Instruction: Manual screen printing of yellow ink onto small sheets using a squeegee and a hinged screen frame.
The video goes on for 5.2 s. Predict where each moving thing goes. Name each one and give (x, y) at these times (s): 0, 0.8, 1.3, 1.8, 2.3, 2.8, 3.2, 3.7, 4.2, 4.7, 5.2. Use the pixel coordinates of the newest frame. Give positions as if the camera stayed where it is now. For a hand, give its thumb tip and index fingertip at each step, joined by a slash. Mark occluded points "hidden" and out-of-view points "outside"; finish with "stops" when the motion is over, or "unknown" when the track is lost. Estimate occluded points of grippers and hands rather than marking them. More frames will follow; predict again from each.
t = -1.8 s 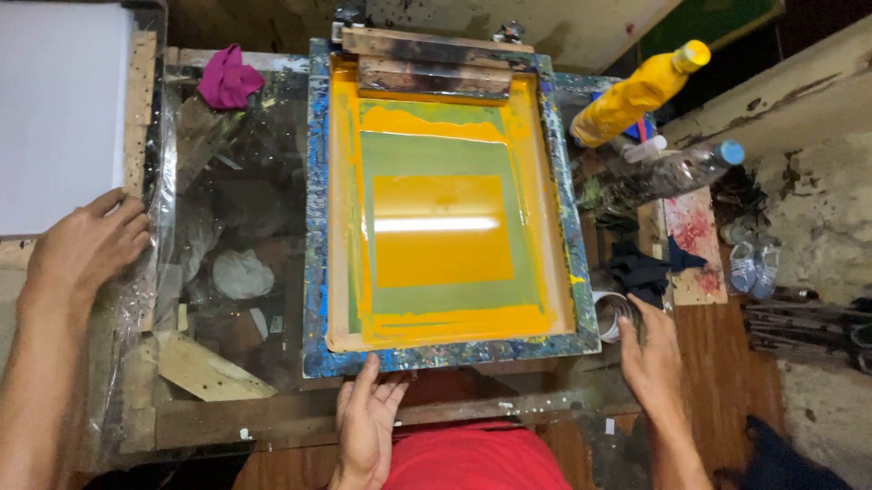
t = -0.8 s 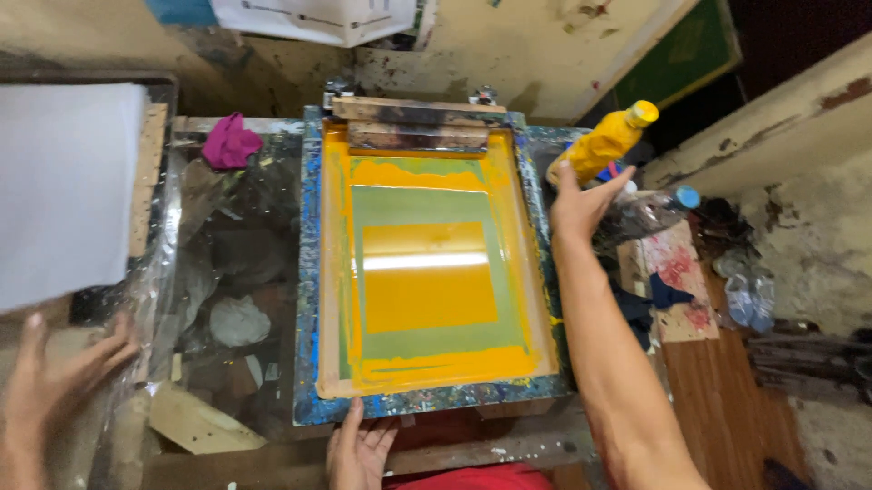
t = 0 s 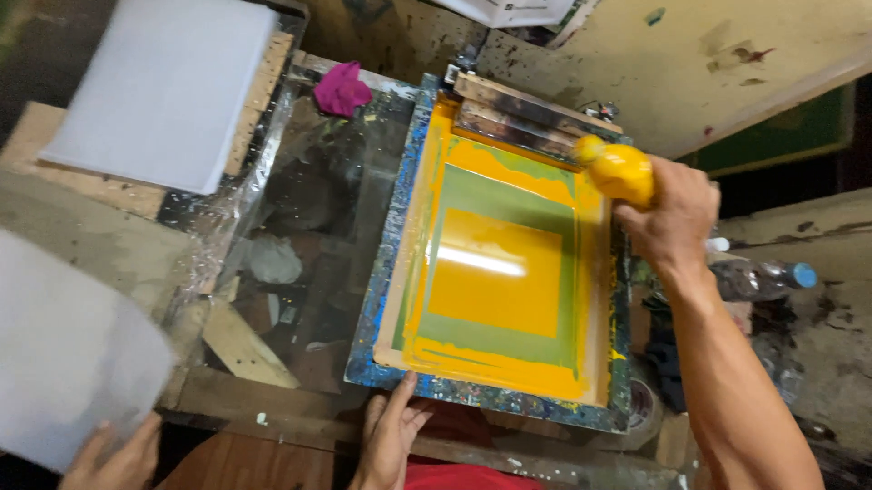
yellow ink bottle: (620, 171) (614, 163) (623, 160) (645, 172) (660, 188) (632, 200) (701, 174) (703, 193) (708, 199) stops
wooden squeegee: (531, 117) (531, 117) (531, 117) (531, 117) (531, 117) (531, 117) (531, 117) (531, 117) (531, 117) (537, 158) (525, 167)
left hand: (408, 378)/(404, 391) (411, 378)/(406, 396) (410, 375)/(404, 397) (410, 373)/(398, 398) (409, 374)/(404, 389) (408, 377)/(395, 389) (409, 372)/(402, 370) (412, 369)/(404, 378) (411, 373)/(407, 379) (413, 367)/(411, 367) (412, 370)/(402, 364)
right hand: (620, 208)/(639, 164) (580, 160)/(593, 174) (582, 165)/(602, 170) (612, 163)/(619, 183) (630, 185)/(638, 197) (608, 219)/(628, 188) (663, 177)/(709, 171) (675, 190)/(733, 199) (557, 161)/(601, 111) (542, 172)/(545, 143) (515, 171)/(523, 158)

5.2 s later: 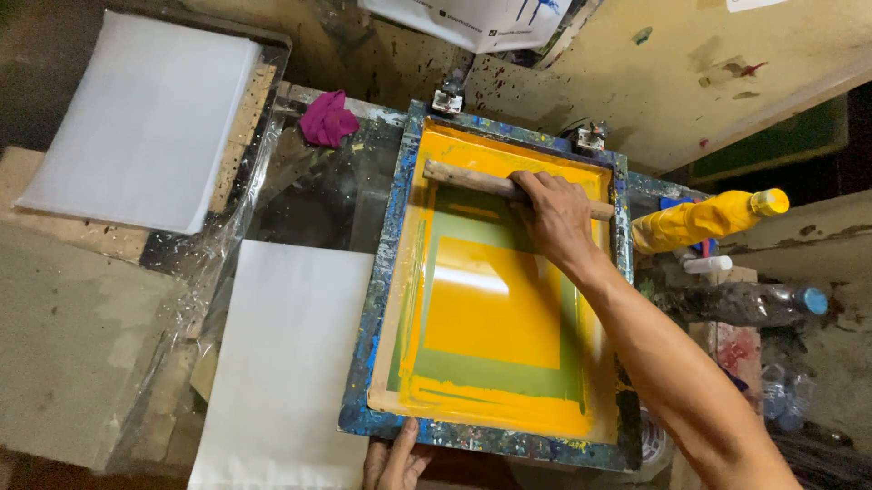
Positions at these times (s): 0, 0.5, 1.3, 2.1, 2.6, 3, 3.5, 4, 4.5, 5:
wooden squeegee: (518, 193) (523, 162) (503, 158) (529, 146) (528, 135) (527, 147) stops
left hand: (408, 414)/(398, 404) (411, 417)/(399, 398) (412, 423)/(403, 408) (412, 425)/(401, 404) (408, 418)/(407, 413) (403, 424)/(396, 435) (403, 426)/(397, 416) (410, 425)/(408, 425) outside (184, 481)/(194, 462)
right hand: (506, 199)/(514, 185) (519, 180)/(524, 154) (494, 162)/(503, 147) (532, 162)/(530, 132) (531, 153)/(529, 110) (650, 299)/(648, 280) (652, 449)/(651, 423) (652, 456)/(661, 437) outside/(393, 473) outside/(364, 466)

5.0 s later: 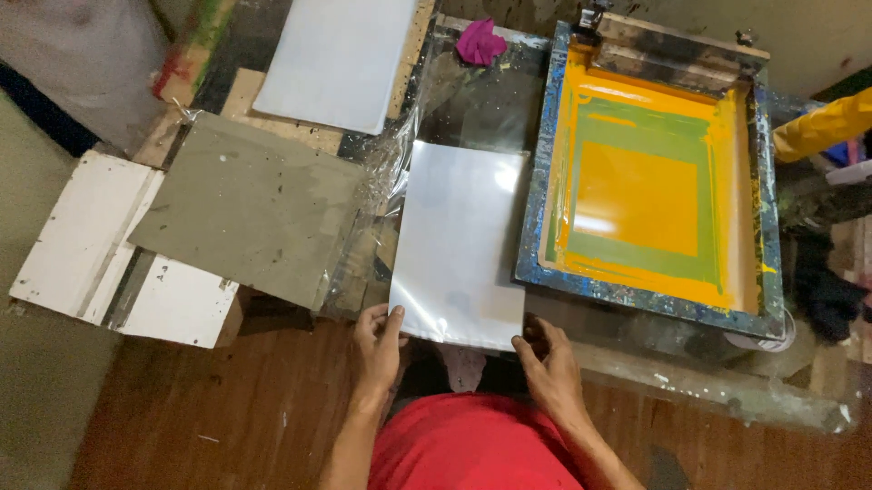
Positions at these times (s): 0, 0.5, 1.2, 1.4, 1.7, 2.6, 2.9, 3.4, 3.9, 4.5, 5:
hinged screen printing frame: (651, 184) (651, 184) (651, 184) (651, 184) (651, 184) (661, 168) (709, 137) (739, 99) (741, 88) stops
thin stack of translucent plastic sheets: (462, 246) (465, 242) (464, 284) (465, 284) (467, 290) (507, 288) (558, 275) (611, 228) (618, 210) stops
left hand: (397, 309)/(392, 306) (406, 285)/(403, 279) (404, 316)/(405, 312) (407, 317)/(403, 303) (408, 325)/(412, 312) (453, 317)/(455, 304) (510, 292)/(512, 286) (570, 247)/(556, 230) (578, 219)/(574, 208) (585, 218)/(574, 204) (595, 216)/(578, 201)
right hand: (517, 339)/(528, 322) (515, 341)/(528, 321) (521, 356)/(528, 331) (524, 357)/(532, 331) (528, 360)/(534, 334) (680, 296)/(726, 261) (794, 245)/outside outside outside outside outside

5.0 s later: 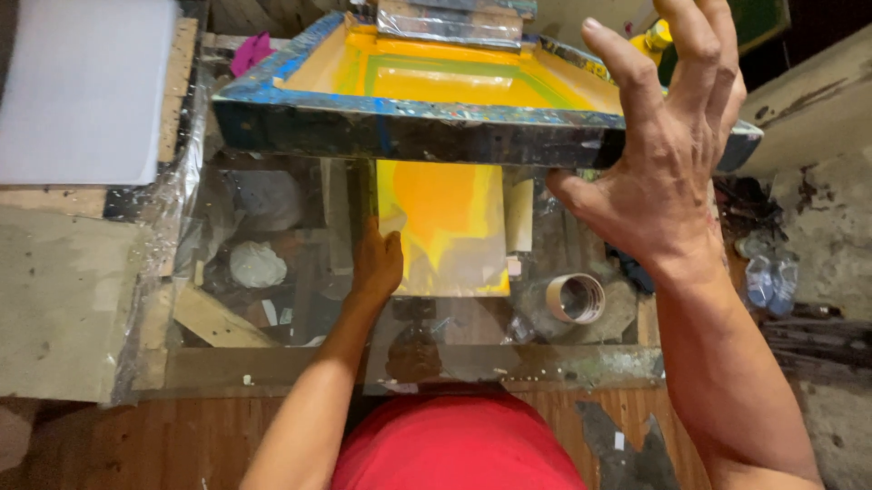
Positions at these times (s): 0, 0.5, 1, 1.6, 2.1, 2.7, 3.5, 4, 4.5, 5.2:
left hand: (393, 233)/(382, 218) (403, 219)/(374, 207) (397, 194)/(375, 182) (402, 204)/(369, 180) (399, 300)/(383, 238) (405, 305)/(386, 244) (421, 298)/(445, 264) (470, 292)/(481, 254) (477, 289)/(488, 262) (401, 296)/(378, 255)
right hand: (561, 165)/(592, 34) (555, 149)/(590, 37) (564, 140)/(589, 14) (559, 142)/(589, 17) (555, 140)/(589, 29) (549, 132)/(600, 26) (561, 149)/(593, 21) (563, 149)/(595, 20) (563, 147)/(592, 21) (542, 133)/(592, 27)

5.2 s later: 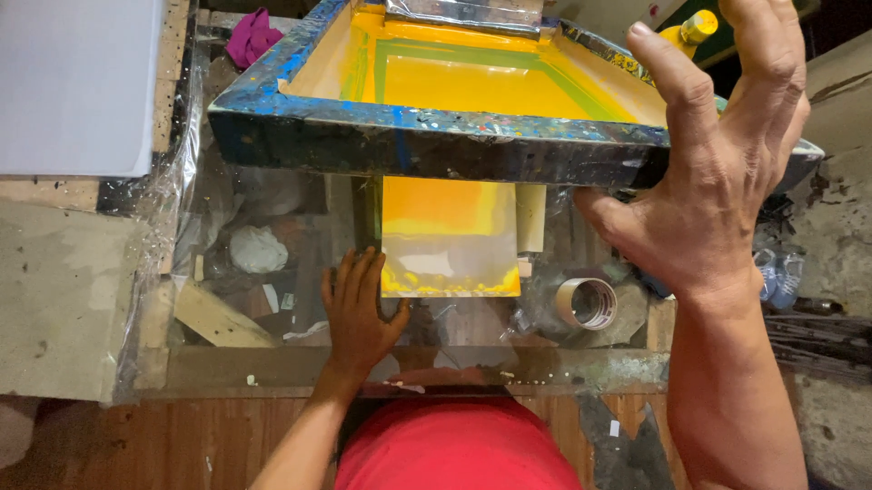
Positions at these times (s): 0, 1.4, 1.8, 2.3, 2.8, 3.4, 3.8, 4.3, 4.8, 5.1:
wooden squeegee: (465, 14) (465, 14) (465, 14) (465, 14) (459, 27) (457, 256) (459, 239) (440, 113) (451, 241) (451, 222)
hinged screen printing frame: (480, 84) (489, 162) (464, 179) (446, 169) (449, 180) (442, 165) (436, 165) (436, 169) (439, 163) (439, 159)
left hand: (405, 297)/(382, 256) (381, 342)/(363, 303) (372, 340)/(358, 346) (374, 325)/(360, 341) (380, 326)/(372, 348) (379, 324)/(373, 333) stops
right hand: (567, 148)/(636, 37) (563, 303)/(619, 285) (599, 320)/(610, 301) (571, 171)/(584, 136) (460, 50)/(474, 15) (468, 272)/(446, 234) (480, 255)/(448, 212) (453, 131)/(430, 91) (453, 264)/(438, 219) (458, 248)/(436, 204)

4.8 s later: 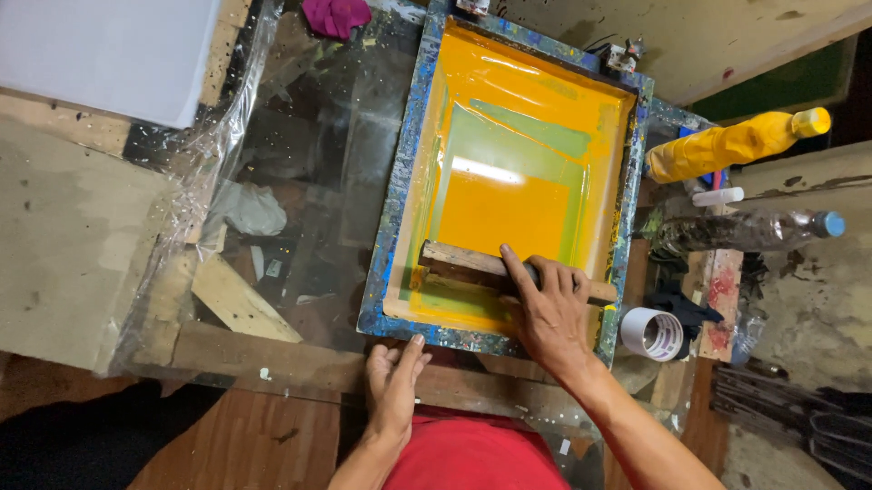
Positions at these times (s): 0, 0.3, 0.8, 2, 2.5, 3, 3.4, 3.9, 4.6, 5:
wooden squeegee: (516, 276) (517, 255) (537, 124) outside outside outside outside (625, 295) (552, 80) (537, 243)
hinged screen printing frame: (511, 188) (510, 184) (512, 187) (649, 94) (654, 104) (646, 119) (652, 157) (570, 183) (516, 202) (519, 192)
clear sheet with yellow rectangle: hidden hidden hidden (520, 242) (527, 246) (533, 252) (353, 274) (243, 330) hidden hidden
left hand: (417, 340)/(407, 352) (418, 340)/(412, 348) (421, 341)/(412, 331) (440, 308)/(423, 296) (442, 306)/(439, 305) (434, 306)/(421, 295) (227, 358)/(208, 333) (481, 397)/(448, 328) (427, 363)/(394, 349) (432, 358)/(402, 368)
right hand: (507, 297)/(508, 251) (513, 280)/(507, 234) (525, 154)/(531, 98) outside outside outside (860, 197)/outside (657, 315)/(684, 305) (542, 92)/(545, 66) (531, 237)/(527, 229)

